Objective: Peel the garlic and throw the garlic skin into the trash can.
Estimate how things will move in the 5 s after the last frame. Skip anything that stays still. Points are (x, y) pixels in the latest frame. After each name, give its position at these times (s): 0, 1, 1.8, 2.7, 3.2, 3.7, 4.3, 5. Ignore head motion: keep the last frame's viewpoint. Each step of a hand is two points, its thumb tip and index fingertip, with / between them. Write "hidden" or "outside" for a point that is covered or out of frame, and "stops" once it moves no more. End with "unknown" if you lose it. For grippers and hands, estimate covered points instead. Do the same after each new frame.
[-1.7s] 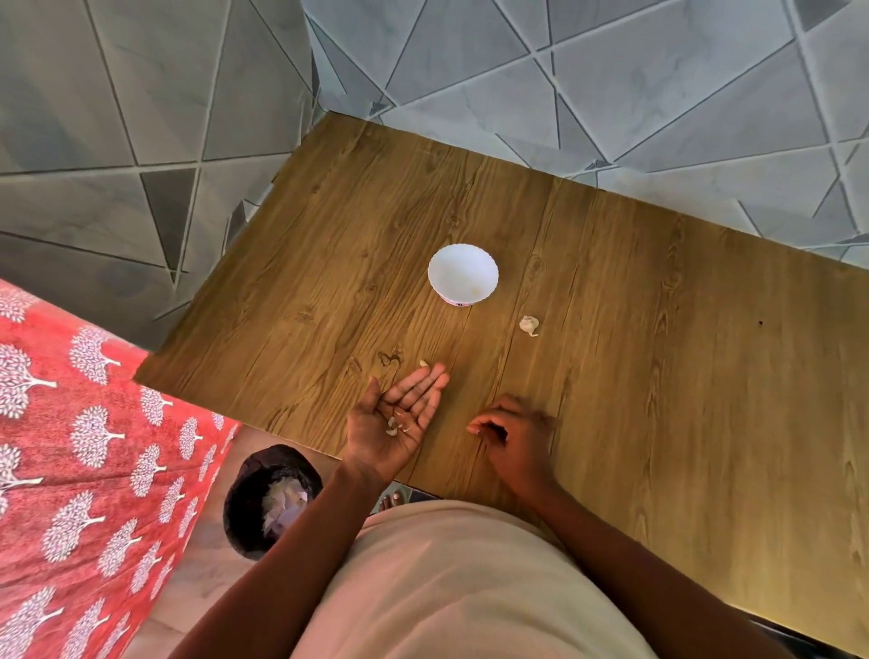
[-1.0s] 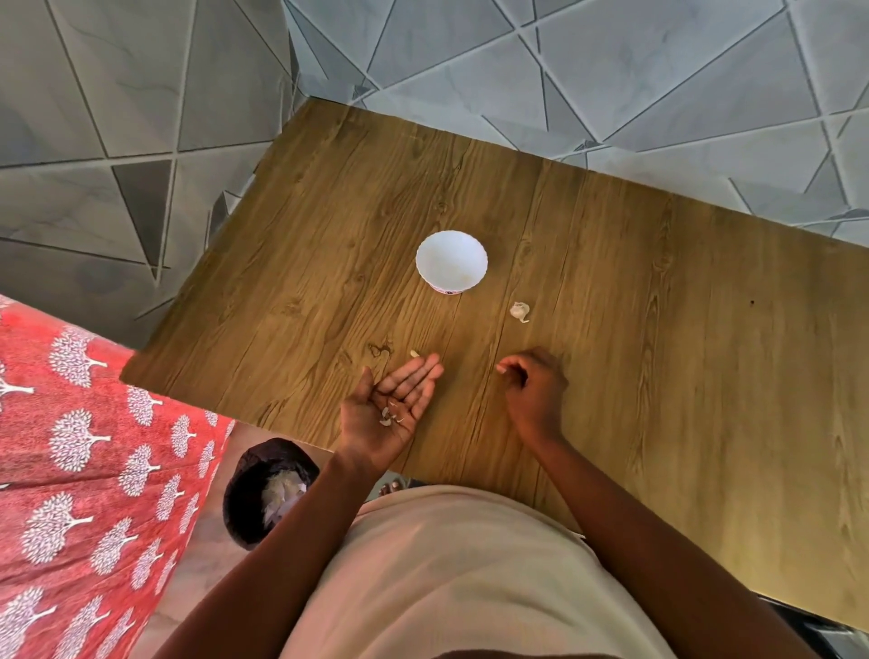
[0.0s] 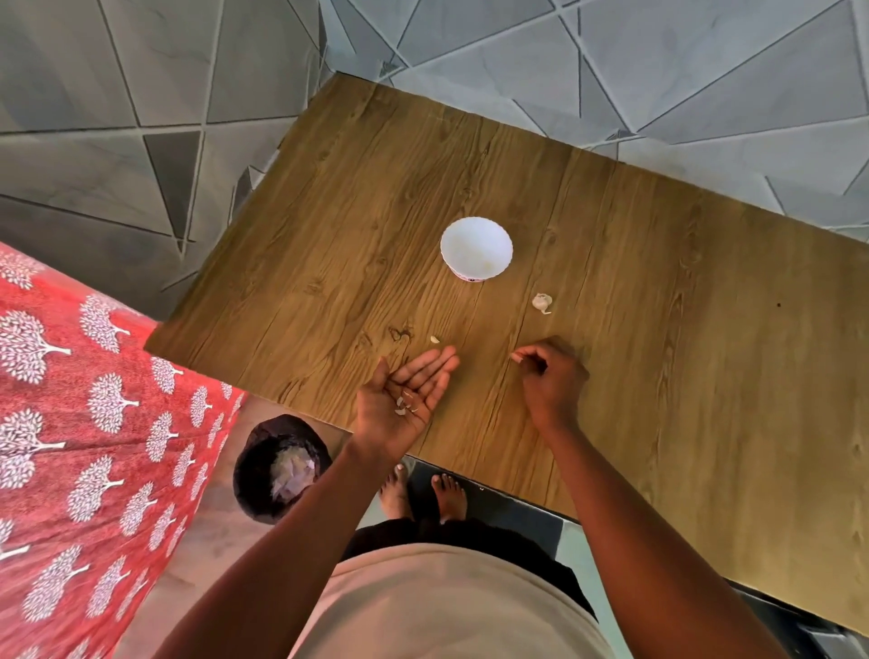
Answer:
garlic skin scraps: (403, 406) (250, 477) hidden hidden hidden hidden hidden hidden
left hand: (390, 358)/(448, 359) (222, 434)/(273, 410) (238, 475)/(263, 459) (240, 474)/(264, 462) (220, 483)/(225, 474) (299, 439)/(312, 434) (425, 347)/(431, 339) (462, 245)/(469, 238)
right hand: (519, 362)/(516, 354) (273, 444)/(264, 444) (270, 471)/(274, 468) (246, 481)/(240, 472) (238, 461)/(235, 461) (353, 433)/(346, 422) (506, 369)/(503, 352) (534, 342)/(544, 320)

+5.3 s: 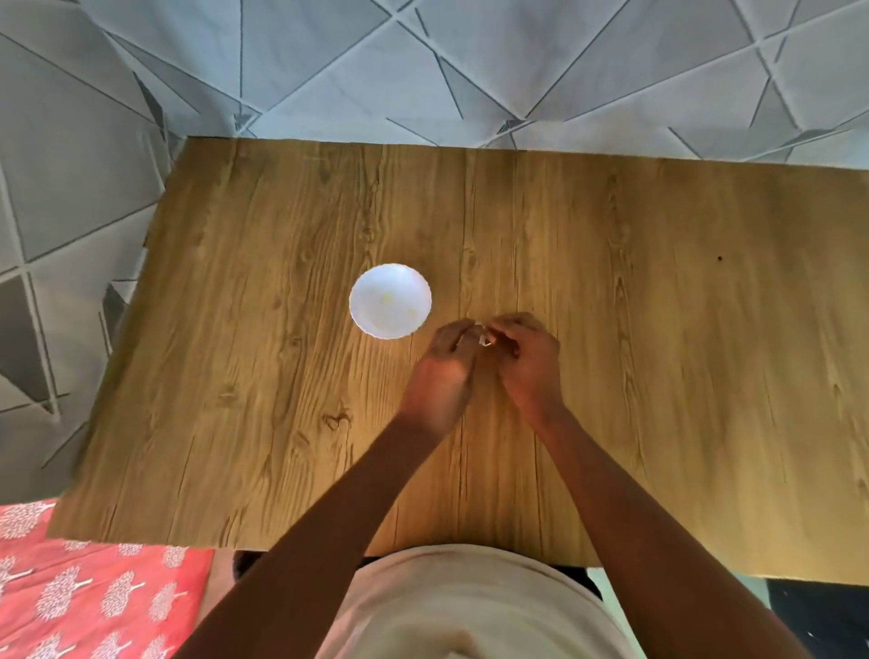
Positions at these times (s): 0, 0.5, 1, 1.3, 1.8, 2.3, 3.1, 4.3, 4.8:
garlic bulb: (485, 336) (472, 339) (472, 339) (472, 341) (482, 355) (468, 344) stops
garlic clove: hidden hidden hidden hidden hidden (480, 383) (468, 428) (467, 420) (452, 428)
left hand: (463, 363)/(476, 334) (460, 349)/(469, 329) (467, 348)/(469, 328) (474, 351)/(474, 329) (470, 363)/(481, 335) (444, 374)/(454, 362) (437, 420)/(436, 397) (444, 425)/(456, 413) (445, 431)/(454, 429)
right hand: (501, 339)/(489, 321) (481, 337)/(480, 322) (480, 341)/(479, 328) (478, 342)/(478, 330) (494, 354)/(491, 341) (483, 381)/(484, 373) (465, 425)/(469, 425) (470, 421)/(463, 425) (477, 420)/(470, 422)

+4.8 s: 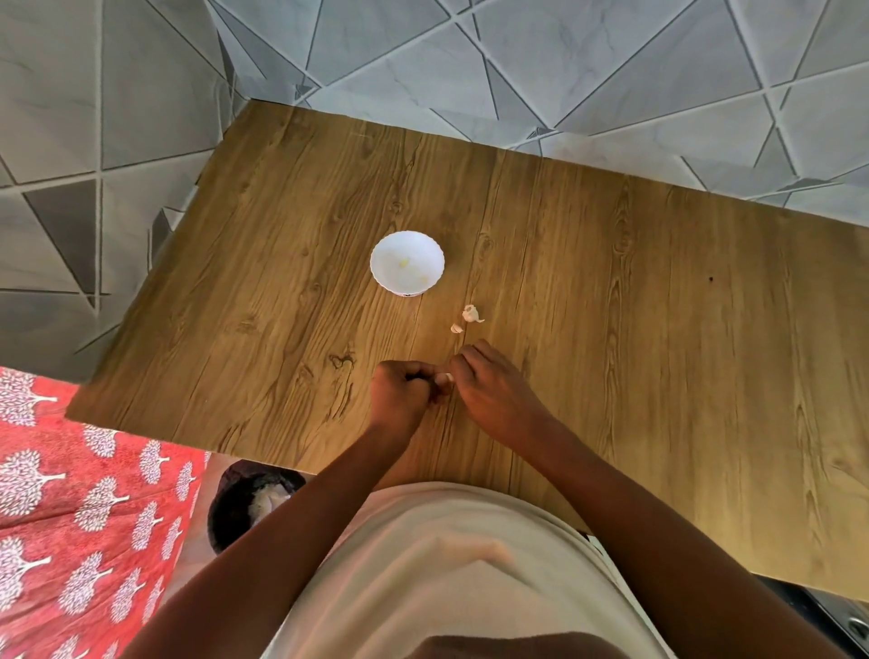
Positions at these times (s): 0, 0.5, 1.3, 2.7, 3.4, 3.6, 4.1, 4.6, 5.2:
left hand: (438, 381)/(446, 380) (438, 379)/(447, 382) (434, 385)/(448, 378) (441, 384)/(441, 380) (433, 387)/(439, 383) (438, 379)/(439, 369) (438, 374)/(440, 363) (439, 372)/(440, 362) (444, 368)/(443, 356)
right hand: (469, 371)/(462, 375) (453, 386)/(445, 379) (457, 385)/(451, 388) (465, 380)/(450, 385) (455, 378)/(446, 380) (452, 373)/(444, 374) (450, 374)/(442, 369) (444, 373)/(442, 369) (448, 367)/(448, 364)

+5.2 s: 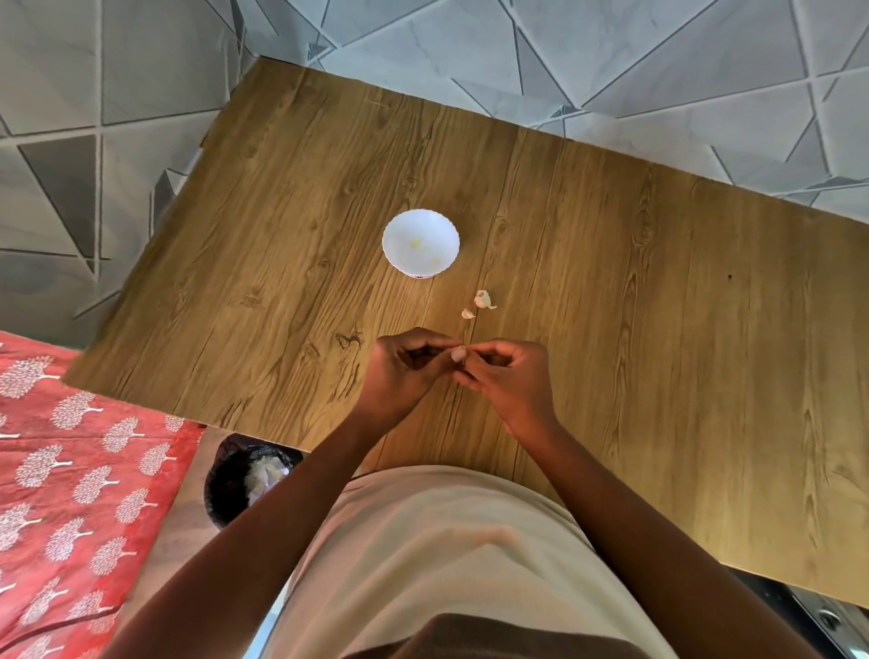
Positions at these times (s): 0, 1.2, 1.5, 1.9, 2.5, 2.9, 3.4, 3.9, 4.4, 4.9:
garlic clove: (459, 353) (465, 349) (469, 346) (468, 346) (467, 351) (450, 360) (438, 365) (443, 365) (445, 367) (450, 362)
left hand: (456, 355)/(455, 343) (463, 351)/(461, 337) (467, 348)/(461, 337) (459, 346)/(459, 332) (462, 355)/(462, 344) (449, 372)/(447, 345) (436, 370)/(433, 360) (438, 372)/(435, 359) stops
right hand: (460, 354)/(460, 351) (472, 351)/(466, 345) (473, 346)/(473, 344) (476, 345)/(476, 345) (473, 348)/(476, 343) (467, 349)/(469, 344) (471, 364)/(464, 349) (454, 361)/(449, 346) (453, 367)/(453, 351) (461, 361)/(463, 344)

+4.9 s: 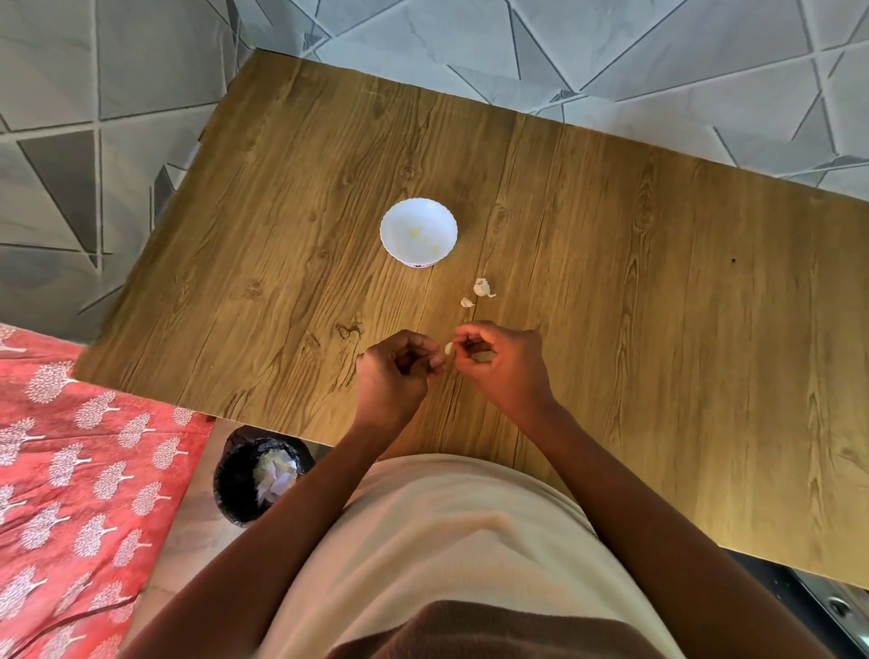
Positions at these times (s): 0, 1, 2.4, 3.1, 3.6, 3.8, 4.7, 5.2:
garlic clove: (448, 349) (444, 353) (437, 351) (440, 356) (431, 351) (418, 343) (394, 345) (394, 345)
left hand: (432, 361)/(436, 353) (444, 358)/(445, 349) (432, 353)/(439, 341) (435, 356)/(447, 347) (428, 351)/(439, 348) (412, 346)/(418, 335) (419, 375)/(425, 360) (405, 362)/(417, 352)
right hand: (459, 349)/(461, 331) (452, 355)/(455, 338) (451, 349)/(456, 334) (451, 355)/(461, 344) (459, 355)/(466, 344) (471, 356)/(475, 344) (480, 374)/(466, 342) (453, 391)/(442, 379)

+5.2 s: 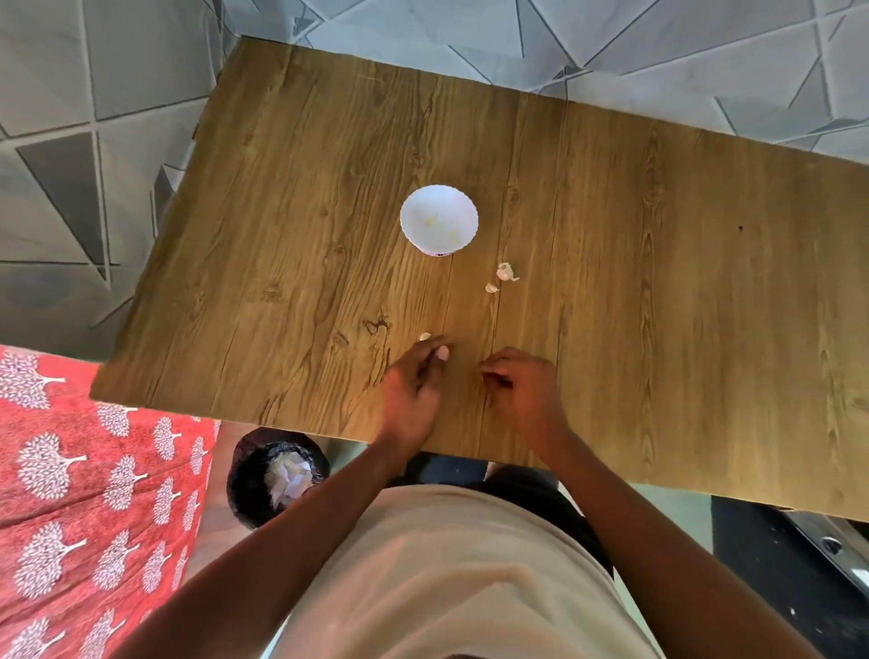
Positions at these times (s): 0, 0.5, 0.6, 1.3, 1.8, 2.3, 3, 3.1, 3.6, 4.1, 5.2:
garlic skin scraps: hidden hidden hidden (427, 424) (425, 424) (278, 503) hidden hidden hidden hidden hidden
left hand: (442, 352)/(451, 342) (440, 347)/(491, 335) (440, 355)/(490, 338) (402, 380)/(450, 354) (400, 380)/(450, 358) (250, 461)/(285, 437) (248, 491)/(265, 467) (246, 494)/(263, 470) (256, 477)/(248, 475) (242, 495)/(244, 489) (422, 346)/(421, 333)
right hand: (488, 377)/(477, 367) (460, 400)/(442, 365) (470, 405)/(452, 394) (493, 395)/(488, 374) (492, 389)/(484, 386) (298, 473)/(293, 475) (262, 487)/(256, 488) (270, 493)/(266, 491) (263, 483)/(256, 489) (246, 482)/(249, 482) (481, 354)/(472, 339)

